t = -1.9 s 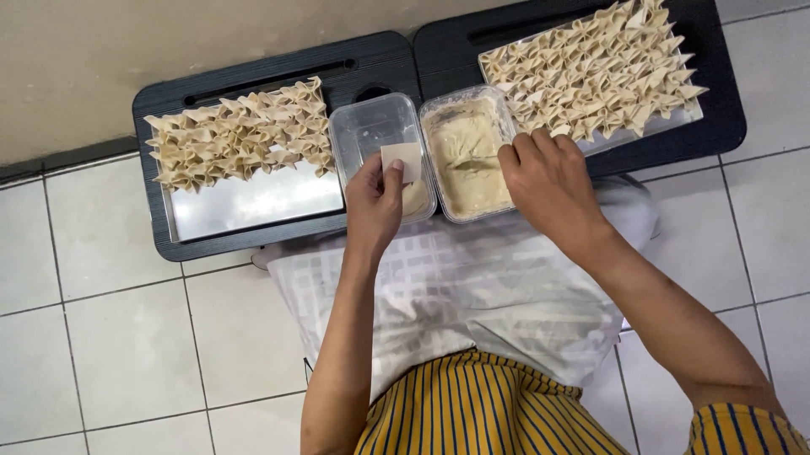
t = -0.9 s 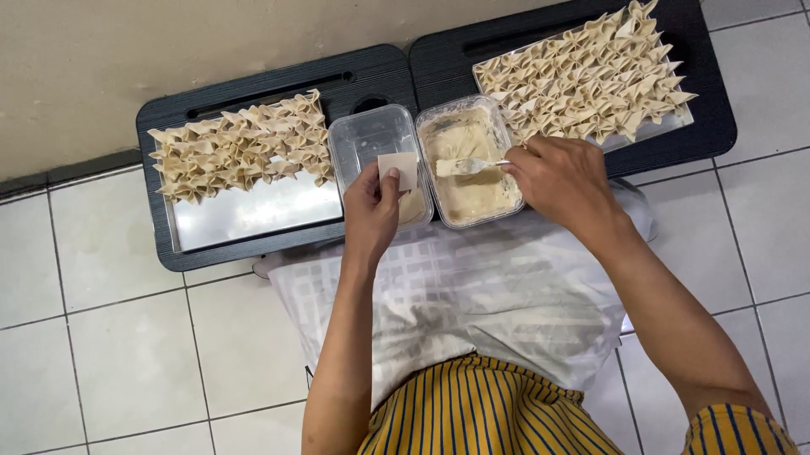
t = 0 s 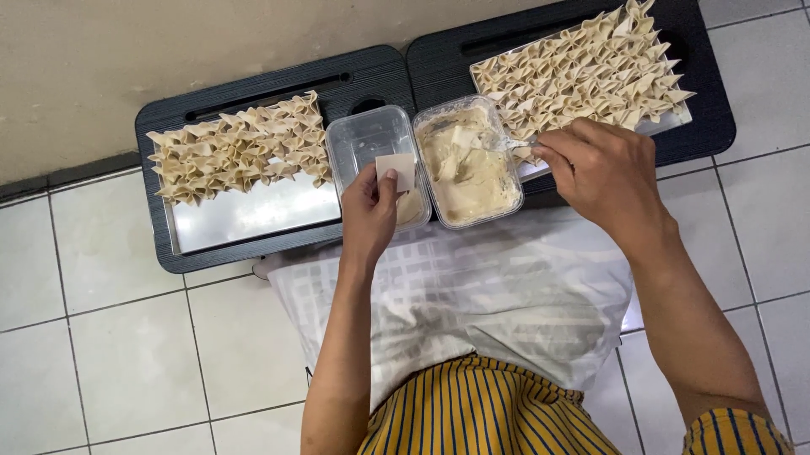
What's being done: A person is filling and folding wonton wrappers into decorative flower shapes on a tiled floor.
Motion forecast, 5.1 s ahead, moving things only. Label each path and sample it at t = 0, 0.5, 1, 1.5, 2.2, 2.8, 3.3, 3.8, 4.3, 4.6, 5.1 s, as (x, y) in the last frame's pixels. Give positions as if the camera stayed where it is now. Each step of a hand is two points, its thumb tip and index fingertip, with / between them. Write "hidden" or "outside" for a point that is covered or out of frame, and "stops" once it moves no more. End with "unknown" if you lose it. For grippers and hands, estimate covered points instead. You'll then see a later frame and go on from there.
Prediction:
square wonton wrapper: (395, 172) (406, 180) (413, 196) (416, 189) (413, 191) (409, 182) (407, 183) (414, 190) (420, 187) (415, 191) (413, 187)
metal fork: (519, 144) (494, 177) (494, 181) (500, 179) (496, 181) (492, 194) (493, 188) (499, 186) (506, 178) (501, 183) (493, 185)
left hand: (389, 174)/(401, 171) (387, 179)/(409, 173) (393, 198)/(417, 187) (407, 193)/(430, 185) (399, 203)/(423, 198) (415, 205)/(427, 210) (407, 203)/(435, 209) (390, 197)/(415, 191) (407, 211)/(422, 201) (393, 203)/(417, 222) (393, 195)/(415, 223)
right hand: (535, 145)/(541, 144) (510, 176)/(507, 180) (507, 179)/(517, 175) (523, 174)/(519, 179) (527, 171)/(510, 171) (523, 189)/(510, 193) (531, 186)/(500, 183) (551, 183)/(511, 178) (554, 182)/(523, 165) (560, 200)/(515, 173) (540, 204)/(496, 175)

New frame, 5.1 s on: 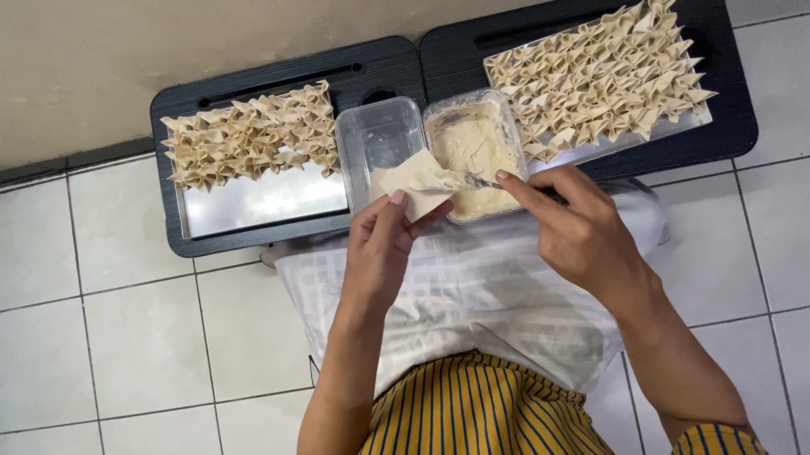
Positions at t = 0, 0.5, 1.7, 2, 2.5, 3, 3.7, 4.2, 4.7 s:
metal fork: (500, 186) (510, 176) (519, 172) (518, 178) (518, 176) (512, 190) (522, 174) (520, 176) (521, 183)
left hand: (397, 194)/(418, 222) (400, 199)/(434, 205) (414, 209)/(439, 209) (406, 199)/(413, 230) (406, 201)/(428, 215) (406, 198)/(436, 199) (402, 203)/(419, 214) (401, 195)/(432, 193) (407, 197)/(434, 204)
right hand: (548, 207)/(503, 176) (563, 191)/(521, 165) (584, 178)/(538, 162) (583, 192)/(532, 171) (582, 183)/(537, 168) (574, 197)/(527, 183) (584, 173)/(543, 170) (589, 186)/(540, 172) (585, 183)/(543, 174)

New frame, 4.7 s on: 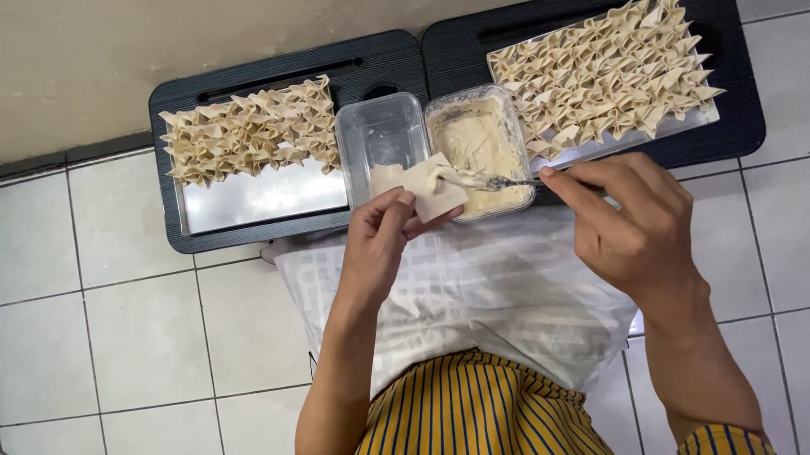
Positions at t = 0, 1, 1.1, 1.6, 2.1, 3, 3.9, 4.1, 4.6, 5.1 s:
square wonton wrapper: (432, 188) (433, 181) (434, 181) (417, 179) (413, 177) (417, 197) (417, 196) (418, 198) (419, 197) (425, 195)
metal fork: (524, 183) (530, 175) (530, 175) (522, 169) (520, 173) (515, 164) (534, 152) (517, 162) (527, 162) (561, 149)
left hand: (409, 196)/(436, 203) (412, 186)/(426, 205) (412, 187)/(431, 200) (397, 189)/(417, 189) (393, 185)/(413, 188) (391, 201)/(403, 185) (393, 196)/(416, 202) (392, 203)/(406, 189) (393, 203)/(406, 187) (401, 193)/(423, 209)
right hand: (588, 183)/(546, 174) (596, 175)/(564, 163) (600, 179)/(561, 164) (591, 183)/(550, 165) (597, 183)/(546, 164) (538, 155)/(537, 169) (578, 146)/(575, 159) (546, 156)/(543, 162) (546, 160)/(557, 159) (589, 146)/(594, 145)

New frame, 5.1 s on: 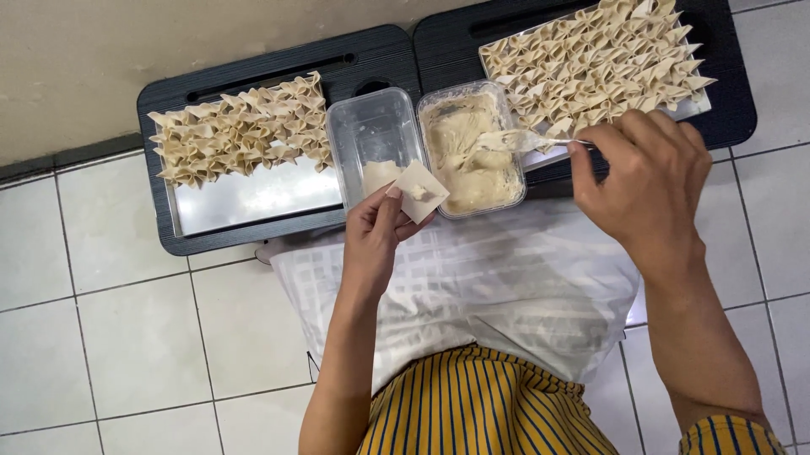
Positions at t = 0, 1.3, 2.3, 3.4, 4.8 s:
square wonton wrapper: (419, 191) (409, 179) (413, 184) (417, 180) (413, 176)
metal fork: (556, 142) (509, 183) (509, 185) (513, 177) (511, 186)
left hand: (395, 190)/(418, 205) (383, 190)/(404, 167) (392, 192)/(419, 193) (405, 198)/(417, 178) (402, 197)/(410, 221)
right hand: (584, 138)/(589, 137) (552, 180)/(530, 168) (568, 184)/(528, 179) (567, 183)/(537, 170) (581, 195)/(532, 182)

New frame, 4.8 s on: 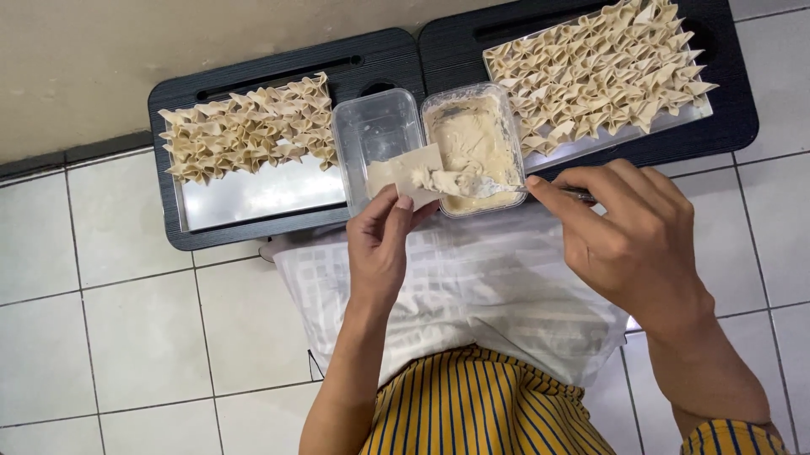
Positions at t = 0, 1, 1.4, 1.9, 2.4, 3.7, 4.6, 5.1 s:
square wonton wrapper: (418, 177) (419, 202) (426, 193) (416, 189) (436, 190) (424, 193) (409, 189) (421, 202)
metal fork: (515, 188) (519, 190) (521, 190) (524, 182) (528, 179) (522, 186) (543, 164) (504, 180)
left hand: (406, 197)/(414, 222) (395, 205)/(416, 207) (403, 206)/(412, 232) (391, 201)/(407, 219) (401, 201)/(426, 196) (396, 190)/(422, 197) (381, 188)/(405, 190) (395, 200)/(412, 190)
right hand: (585, 199)/(536, 185) (591, 200)/(540, 183) (590, 194)/(544, 182) (592, 193)/(540, 182) (592, 189)/(546, 175) (605, 194)/(550, 185) (617, 177)/(572, 164) (528, 178)/(514, 160)

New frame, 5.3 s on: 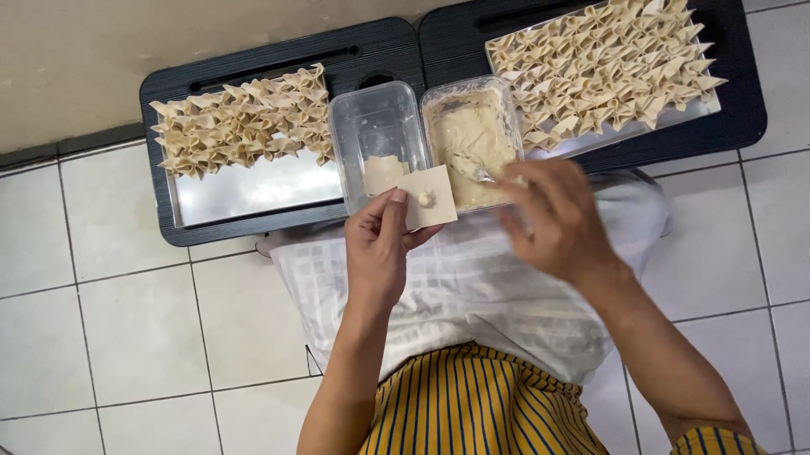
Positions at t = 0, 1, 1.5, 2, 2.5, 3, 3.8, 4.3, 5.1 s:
square wonton wrapper: (427, 197) (457, 199) (455, 208) (454, 205) (454, 204) (458, 208) (467, 214) (458, 215) (459, 213)
left hand: (401, 194)/(419, 185) (443, 233)/(452, 191) (457, 225)/(459, 204) (456, 228)/(454, 216) (459, 221)/(455, 211) (458, 225)/(454, 217) (459, 232)/(462, 218) (449, 226)/(452, 217) (457, 220)/(444, 217)
right hand: (495, 203)/(495, 184) (466, 205)/(475, 204) (469, 207)/(480, 208) (475, 203)/(483, 209) (476, 199)/(481, 206) (479, 200)/(486, 204) (480, 204)/(487, 168) (477, 208)/(485, 168) (470, 213)/(476, 175)

